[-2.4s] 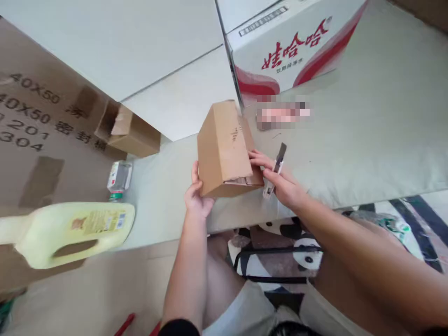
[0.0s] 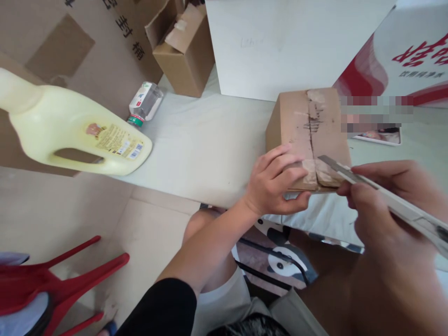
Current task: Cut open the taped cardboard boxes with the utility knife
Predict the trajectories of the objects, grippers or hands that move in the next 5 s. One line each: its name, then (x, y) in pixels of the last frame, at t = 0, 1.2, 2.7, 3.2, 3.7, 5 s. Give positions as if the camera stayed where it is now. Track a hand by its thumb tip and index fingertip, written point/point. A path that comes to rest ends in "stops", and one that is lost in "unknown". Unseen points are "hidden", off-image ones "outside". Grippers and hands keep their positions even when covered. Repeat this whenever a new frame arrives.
brown cardboard box with black scribble: (308, 142) (301, 137) (312, 130) (290, 158) (279, 164) outside
white utility knife: (389, 203) (378, 189) (298, 190) stops
left hand: (311, 197)/(307, 176) (293, 190)/(287, 162) (240, 137)/(243, 148) unknown
right hand: (351, 188)/(351, 177) (343, 167)/(347, 158) (346, 168)/(335, 172) (384, 162)/(361, 157) (371, 163)/(343, 169) outside

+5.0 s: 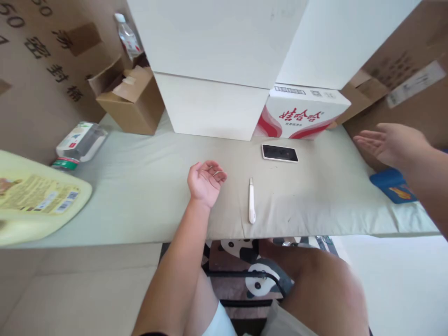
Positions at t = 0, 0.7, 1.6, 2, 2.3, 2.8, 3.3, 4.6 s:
white utility knife: (251, 202) (251, 202) (251, 202) (251, 202) (251, 202) (251, 202) (251, 202) (262, 178)
brown cardboard box with dotted print along its seam: (133, 99) (133, 99) (152, 145) (226, 197) (222, 206) (200, 195) (225, 157) (217, 172)
left hand: (201, 160)/(213, 165) (137, 167)/(140, 166) (52, 194)/(74, 196) (170, 159)/(178, 168) (193, 163)/(196, 160) unknown
right hand: (359, 122)/(364, 124) (124, 129)/(119, 115) (164, 147)/(156, 136) (242, 199)/(255, 174) (257, 224)/(235, 205) (251, 196)/(235, 195) (254, 195)/(252, 169) (264, 182)/(257, 172)

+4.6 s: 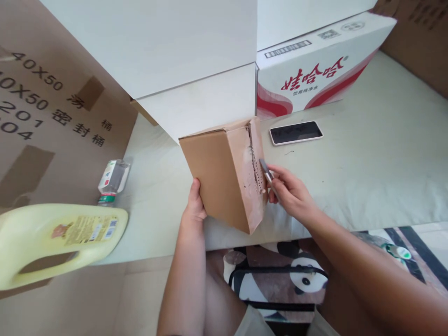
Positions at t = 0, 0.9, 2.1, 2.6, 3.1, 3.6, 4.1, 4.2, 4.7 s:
white utility knife: (268, 175) (266, 176) (264, 186) (249, 200) (270, 184) (262, 188) stops
brown cardboard box with dotted print along its seam: (225, 175) (219, 166) (216, 163) (152, 149) (194, 149) (202, 146) (203, 149) (204, 150) (208, 151)
left hand: (194, 177)/(211, 174) (191, 179)/(204, 173) (187, 182)/(202, 171) (151, 183)/(183, 163) (179, 176)/(198, 159) (183, 177)/(200, 160) stops
right hand: (272, 179)/(264, 168) (272, 185)/(261, 172) (271, 191)/(257, 177) (264, 201)/(250, 194) (274, 190)/(258, 176) (271, 194)/(256, 180) stops

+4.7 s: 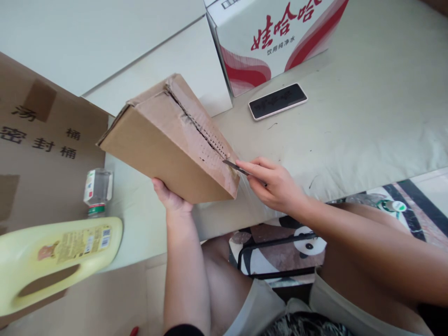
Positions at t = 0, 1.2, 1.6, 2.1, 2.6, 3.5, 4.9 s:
white utility knife: (240, 169) (249, 166) (248, 166) (247, 166) (248, 167) (251, 170) (250, 171)
brown cardboard box with dotted print along its seam: (175, 143) (189, 148) (189, 148) stops
left hand: (149, 181)/(168, 157) (161, 180)/(178, 164) (159, 179)/(178, 163) (160, 179)/(179, 163) stops
right hand: (251, 176)/(232, 164) (255, 172)/(238, 159) (254, 173)/(239, 162) (254, 174)/(240, 164) (255, 175)/(240, 165) (252, 179)/(240, 170) (253, 179)/(240, 172)

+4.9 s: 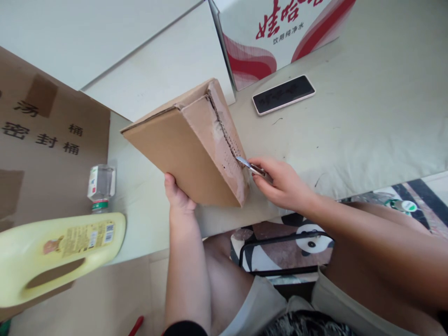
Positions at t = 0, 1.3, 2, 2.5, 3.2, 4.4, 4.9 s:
white utility knife: (253, 168) (254, 173) (254, 174) (255, 175) (257, 177) stops
right hand: (256, 177)/(243, 169) (256, 180)/(241, 170) (257, 182)/(243, 174) (257, 183)/(244, 174) (258, 184)/(246, 177) (258, 186)/(247, 178) (257, 187)/(248, 179)

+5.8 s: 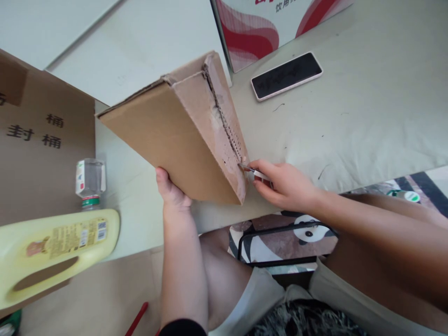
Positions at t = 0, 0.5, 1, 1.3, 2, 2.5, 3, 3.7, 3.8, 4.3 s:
right hand: (256, 182)/(246, 173) (257, 184)/(246, 171) (257, 184)/(247, 172) (257, 183)/(247, 172) (256, 184)/(247, 173) (256, 184)/(248, 174) (256, 185)/(249, 176) (256, 188)/(252, 181) stops

